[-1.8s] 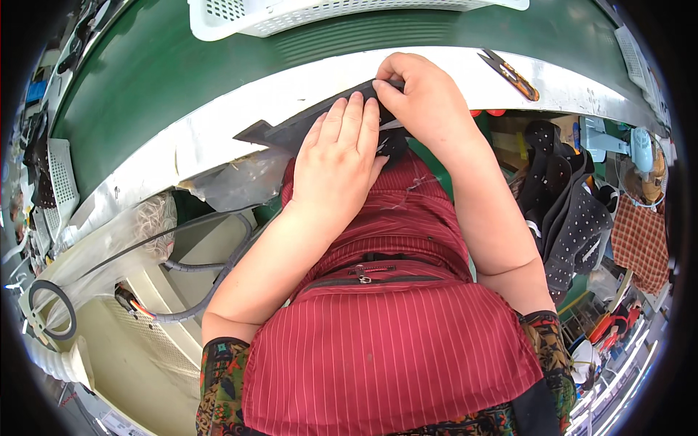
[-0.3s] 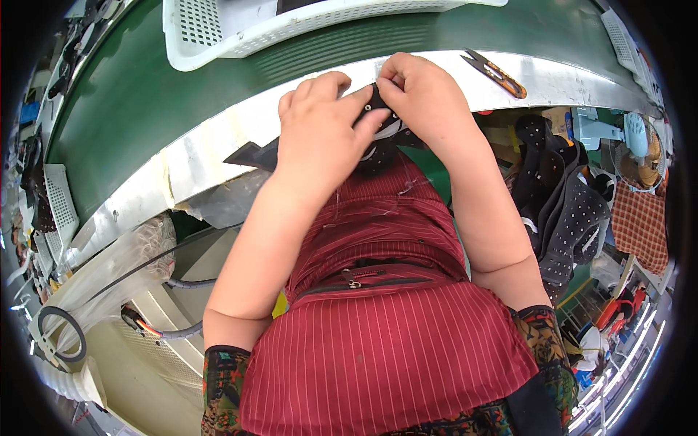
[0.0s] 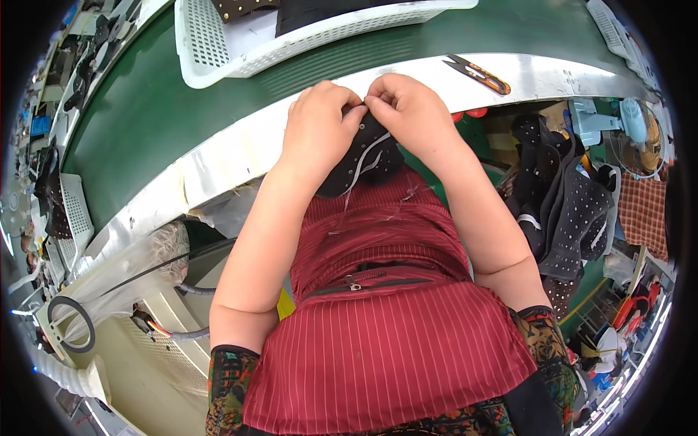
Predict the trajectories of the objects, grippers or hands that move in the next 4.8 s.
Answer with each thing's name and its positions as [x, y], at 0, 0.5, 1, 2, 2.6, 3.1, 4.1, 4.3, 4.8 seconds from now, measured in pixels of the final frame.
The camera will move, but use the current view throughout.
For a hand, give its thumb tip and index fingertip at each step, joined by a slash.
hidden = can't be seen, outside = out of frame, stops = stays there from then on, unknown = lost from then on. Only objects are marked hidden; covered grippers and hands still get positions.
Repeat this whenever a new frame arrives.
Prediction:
black studded fabric shoe upper: [363, 150] [335, 176] [168, 268] [374, 198] [369, 216] [372, 268] [366, 294] [368, 267] [357, 268]
long black tape strip: [164, 264] [353, 169] [321, 252] [530, 158] [342, 107] [351, 195] [358, 222] [346, 207] [342, 206]
left hand: [355, 108]/[352, 96] [300, 142]/[294, 127] [34, 306]/[23, 286] [450, 86]/[428, 70] [326, 118]/[317, 102] [322, 195]/[313, 182] [327, 223]/[332, 204] [325, 217]/[325, 196] [321, 221]/[332, 202]
right hand: [373, 100]/[375, 99] [362, 201]/[363, 170] [496, 223]/[494, 216] [578, 214]/[584, 207] [468, 237]/[465, 205] [357, 243]/[349, 212] [382, 209]/[345, 249] [370, 220]/[356, 214] [367, 216]/[373, 206]

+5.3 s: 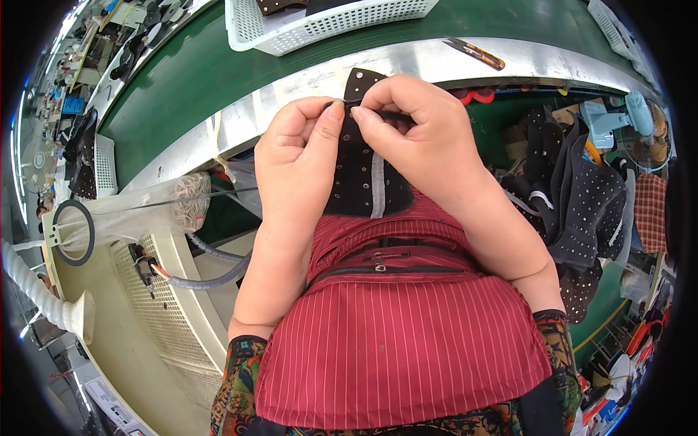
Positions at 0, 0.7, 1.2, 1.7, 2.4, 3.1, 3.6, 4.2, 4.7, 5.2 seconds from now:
black studded fabric shoe upper: [363, 166] [356, 160] [355, 166] [378, 177] [358, 185] [359, 185] [359, 183] [350, 186] [353, 184] [348, 180]
long black tape strip: [350, 104] [351, 105] [342, 120] [343, 137] [351, 144] [343, 158] [339, 145] [330, 149] [332, 151] [328, 144]
left hand: [333, 111]/[334, 101] [303, 111]/[309, 120] [285, 124]/[298, 121] [325, 148]/[325, 119] [320, 160]/[327, 159] [319, 166]/[322, 171] [309, 168]/[310, 177] [295, 171]/[301, 180] [309, 163]/[308, 172] [299, 168]/[301, 174]
right hand: [363, 118]/[372, 116] [390, 106]/[398, 105] [369, 116]/[367, 109] [364, 142]/[373, 136] [381, 149]/[378, 134] [372, 159]/[378, 153] [366, 132]/[371, 128] [357, 142]/[355, 114] [359, 148]/[359, 145] [356, 129]/[357, 127]

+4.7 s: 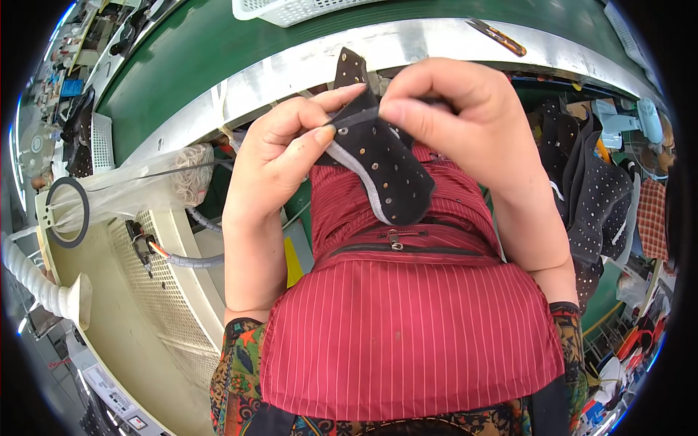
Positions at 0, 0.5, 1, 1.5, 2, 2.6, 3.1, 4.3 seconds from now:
black studded fabric shoe upper: [378, 155] [375, 150] [372, 151] [362, 151] [369, 170] [353, 156] [359, 158] [363, 159]
long black tape strip: [359, 117] [354, 109] [346, 108] [337, 113] [353, 128] [361, 108] [358, 117] [400, 90]
left hand: [330, 129]/[329, 139] [321, 134]/[322, 141] [311, 137]/[314, 142] [291, 126]/[298, 111] [346, 151]/[344, 141] [325, 133]/[337, 117] [324, 141]/[343, 113] [317, 154]/[342, 124]
right hand: [391, 115]/[390, 112] [386, 95]/[386, 93] [378, 101]/[382, 94] [372, 117]/[383, 111] [374, 132]/[387, 126] [397, 109]/[399, 95] [395, 113]/[399, 109] [368, 100]/[370, 82]

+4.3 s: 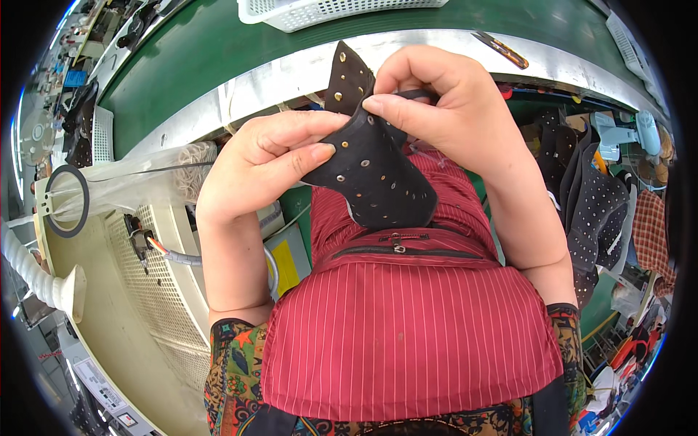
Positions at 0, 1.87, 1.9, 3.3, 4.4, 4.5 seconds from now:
black studded fabric shoe upper: [371, 161] [369, 158] [372, 158] [371, 155] [381, 145] [381, 144]
long black tape strip: [409, 96] [409, 76] [410, 76] [404, 70] [427, 49] [425, 49]
left hand: [326, 155]/[352, 127] [337, 141]/[359, 104] [337, 141]/[359, 103] [362, 93]/[375, 72] [364, 92]/[382, 67] [361, 93]/[381, 66]
right hand: [378, 104]/[381, 87] [393, 83]/[401, 76] [392, 82]/[401, 76] [400, 78]/[395, 39] [406, 49]/[408, 50] [405, 51]/[408, 50]

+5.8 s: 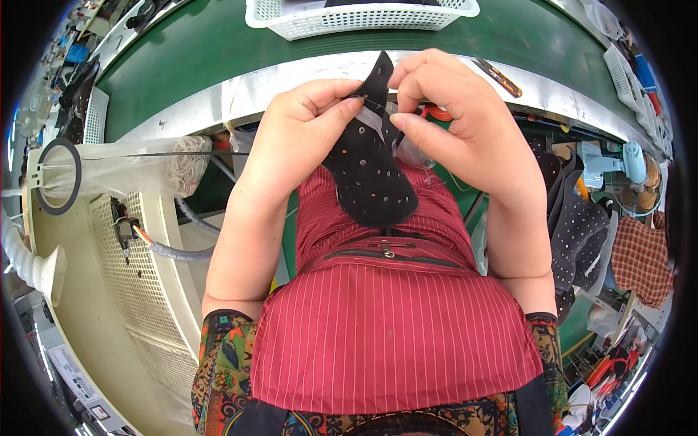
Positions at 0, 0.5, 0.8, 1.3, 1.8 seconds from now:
long black tape strip: [388, 114] [406, 118] [410, 115] [416, 81] [405, 82]
right hand: [407, 120]/[417, 110] [399, 82]/[409, 80] [398, 75]/[407, 75] [391, 74]/[404, 75] [393, 87]/[400, 75]

